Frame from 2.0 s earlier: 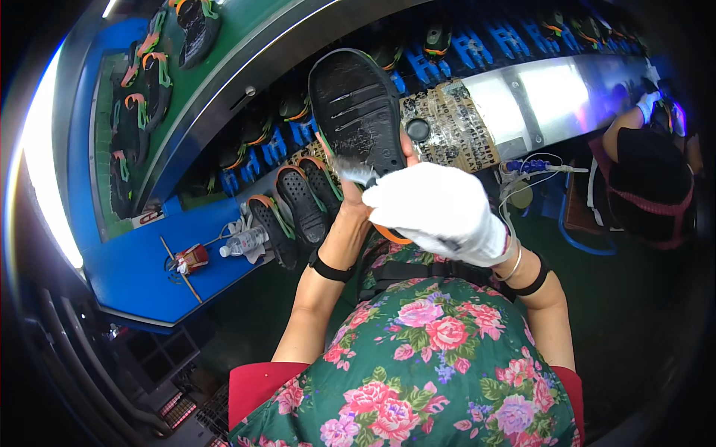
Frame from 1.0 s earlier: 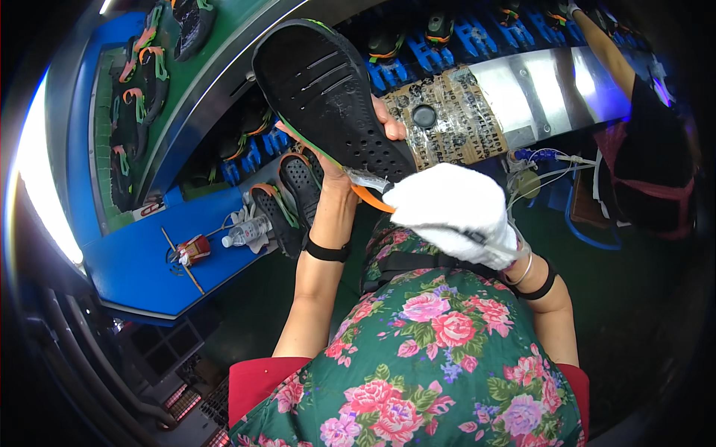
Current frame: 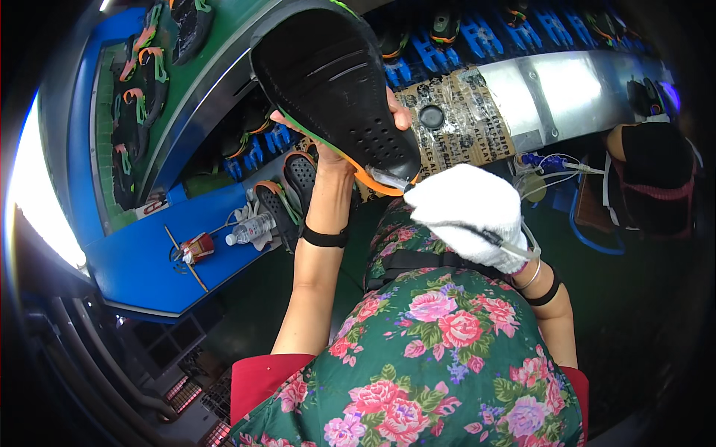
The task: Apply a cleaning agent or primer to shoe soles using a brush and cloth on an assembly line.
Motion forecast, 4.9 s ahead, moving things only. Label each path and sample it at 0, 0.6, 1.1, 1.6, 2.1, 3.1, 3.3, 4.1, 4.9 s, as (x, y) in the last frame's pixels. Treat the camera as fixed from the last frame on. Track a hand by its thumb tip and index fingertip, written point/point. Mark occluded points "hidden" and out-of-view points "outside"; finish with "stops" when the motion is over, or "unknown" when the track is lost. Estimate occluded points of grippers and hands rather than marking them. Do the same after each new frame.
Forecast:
primer brush with feed tube: (409, 188) (410, 185) (428, 176) (427, 188) (417, 212) (466, 150) (468, 133) (444, 120) (445, 150)
black shoe sole with orange and green trim: (338, 98) (353, 91) (359, 90) (406, 107) (451, 141) (428, 125) (424, 123) (433, 114) (402, 83)
left hand: (291, 111)/(377, 99) (283, 114)/(387, 84) (289, 105)/(393, 77) (306, 84)/(421, 59) (411, 96)/(448, 106) (361, 137)/(424, 113) (380, 132)/(447, 108) (403, 121)/(461, 117) (362, 97)/(454, 76)
right hand: (430, 224)/(418, 214) (433, 217)/(427, 209) (446, 202)/(445, 196) (446, 227)/(435, 218) (445, 242)/(426, 240) (480, 185)/(477, 175) (481, 173)/(478, 163) (468, 182)/(449, 153) (466, 184)/(458, 175)

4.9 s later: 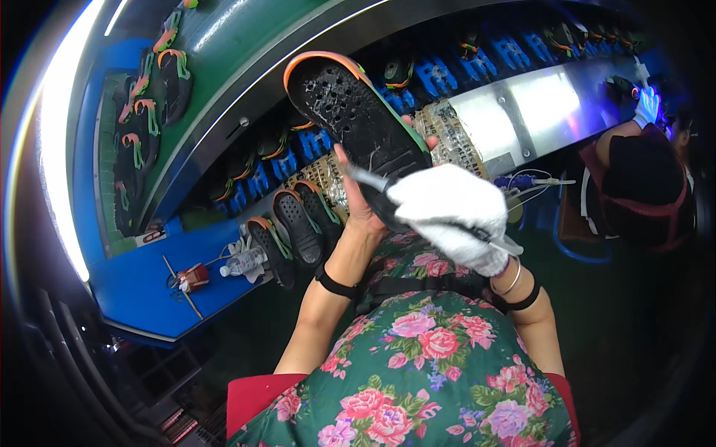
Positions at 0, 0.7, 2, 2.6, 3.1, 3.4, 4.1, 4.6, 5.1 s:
primer brush with feed tube: (390, 186) (387, 218) (395, 214) (400, 197) (415, 210) (419, 116) (420, 176) (419, 188) (430, 188)
black shoe sole with orange and green trim: (360, 129) (351, 139) (409, 136) (389, 124) (404, 131) (400, 158) (207, 91) (197, 82) (184, 72)
left hand: (327, 143)/(406, 117) (312, 146)/(390, 114) (349, 146)/(405, 136) (342, 129)/(415, 113) (366, 139)/(409, 131) (374, 163)/(416, 157) (183, 92)/(208, 55) (221, 43)/(251, 24) (288, 19)/(266, 21)
right hand: (413, 214)/(402, 207) (413, 244)/(402, 237) (416, 248)/(396, 242) (414, 243)/(401, 235) (431, 213)/(423, 205) (436, 159)/(413, 150) (438, 186)/(435, 171) (432, 194)/(428, 178) (442, 194)/(440, 179)

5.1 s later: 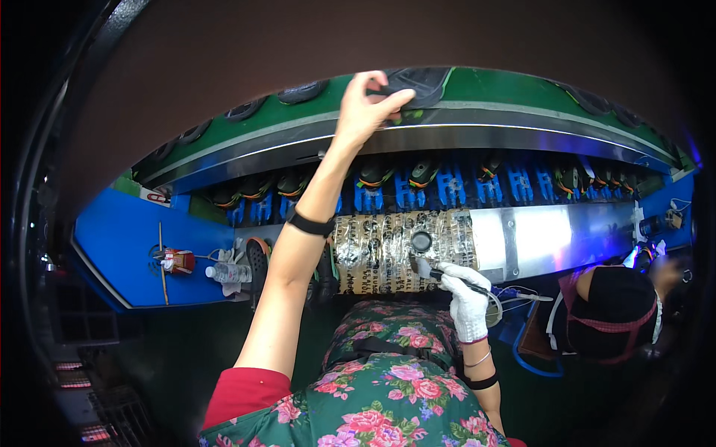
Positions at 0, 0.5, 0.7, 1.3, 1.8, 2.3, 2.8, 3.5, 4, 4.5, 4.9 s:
primer brush with feed tube: (437, 274) (493, 264) (431, 265) (432, 254) (439, 224) (422, 250) (433, 241) (414, 264) (409, 279) stops
black shoe sole with orange and green trim: (414, 87) (370, 263) (390, 290) (409, 273) (423, 265) (413, 254) (399, 254) (394, 240) (390, 225) (384, 218) (388, 215)
left hand: (402, 96)/(384, 85) (342, 187)/(348, 191) (394, 216)/(400, 229) (365, 240)/(428, 256) (388, 236)/(440, 241) (366, 239)/(426, 240) (358, 233)/(417, 238) (352, 214)/(422, 237) (341, 206)/(416, 213) (330, 205)/(412, 219) (332, 204)/(411, 225)
right hand: (446, 281)/(448, 270) (498, 279)/(508, 269) (444, 283)/(450, 272) (442, 272)/(441, 260) (436, 278)/(432, 254) (437, 283)/(432, 266) (433, 285)/(427, 263) (413, 305)/(408, 285) (415, 308)/(412, 295) stops

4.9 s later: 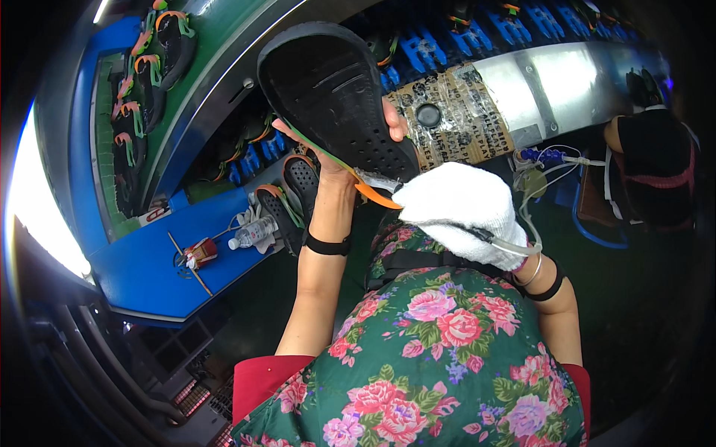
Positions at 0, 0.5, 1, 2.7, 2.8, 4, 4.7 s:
primer brush with feed tube: (399, 188) (408, 186) (415, 181) (454, 154) (459, 142) (452, 75) (436, 107)
black shoe sole with orange and green trim: (338, 112) (342, 102) (360, 98) (420, 130) (421, 133) (437, 124) (414, 106)
left hand: (264, 135)/(377, 110) (260, 127)/(378, 88) (274, 113)/(389, 73) (390, 98)/(429, 106) (397, 104)/(434, 112) (389, 128)/(455, 119) (376, 114)/(449, 102)
right hand: (425, 218)/(411, 208) (433, 214)/(419, 205) (434, 212)/(429, 204) (474, 166)/(469, 153) (476, 162)/(471, 148) (476, 155)/(456, 129) (459, 160)/(446, 142)

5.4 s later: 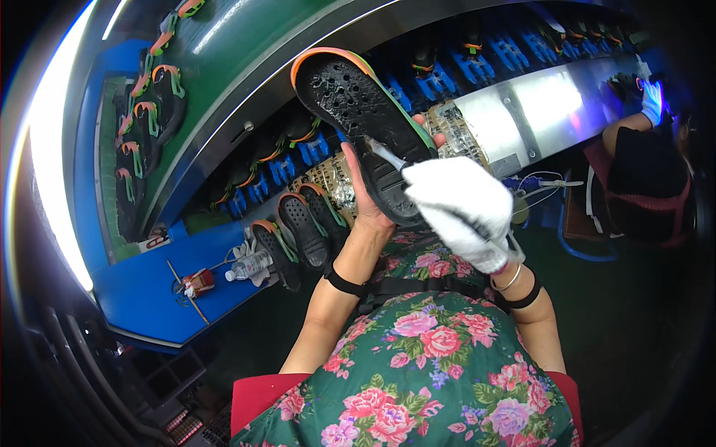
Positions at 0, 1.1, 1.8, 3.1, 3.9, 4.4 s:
primer brush with feed tube: (406, 168) (398, 218) (406, 206) (432, 149) (474, 28) (575, 41)
black shoe sole with orange and green trim: (369, 132) (370, 130) (413, 138) (409, 159) (472, 208) (439, 182)
left hand: (336, 141)/(406, 112) (325, 141)/(415, 122) (356, 140)/(425, 132) (370, 156)/(417, 154) (450, 184)/(477, 192) (396, 173)/(454, 180)
right hand: (420, 208)/(413, 195) (415, 249)/(405, 243) (425, 243)/(413, 235) (443, 197)/(423, 188) (477, 80)/(458, 58) (570, 94)/(564, 64)

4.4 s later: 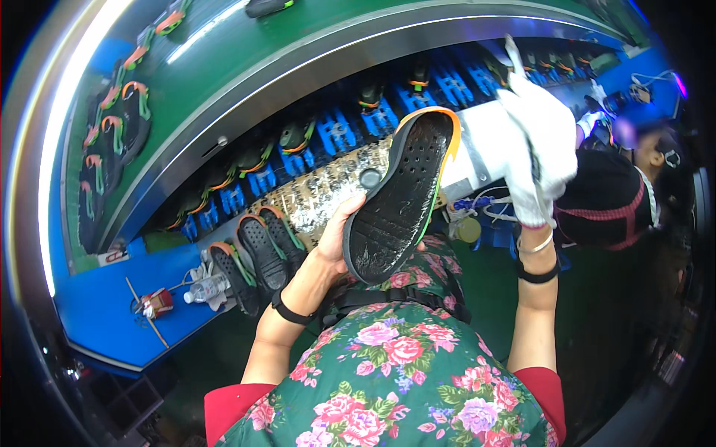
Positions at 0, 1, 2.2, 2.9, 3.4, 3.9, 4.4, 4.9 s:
primer brush with feed tube: (520, 80) (401, 215) (377, 193) (382, 178) (368, 179) (364, 187) (366, 183) (361, 222)
black shoe sole with orange and green trim: (401, 197) (168, 80) stops
black shoe sole with orange and green trim: (268, 6) hidden (344, 245) (370, 212) (377, 205) (361, 209) (350, 201) (350, 197)
left hand: (362, 190)/(411, 197) (166, 112)/(214, 72) (305, 165)/(321, 173) (308, 190)/(382, 181) (321, 191)/(389, 182) (297, 204)/(338, 175) (293, 203)/(310, 175) (298, 191)/(350, 173)
right hand: (512, 121)/(509, 98) (407, 221)/(400, 214) (399, 206)/(391, 182) (402, 202)/(398, 187) (388, 226)/(369, 205) (387, 225)/(371, 207) (379, 236)/(361, 215) (382, 257)/(370, 246)

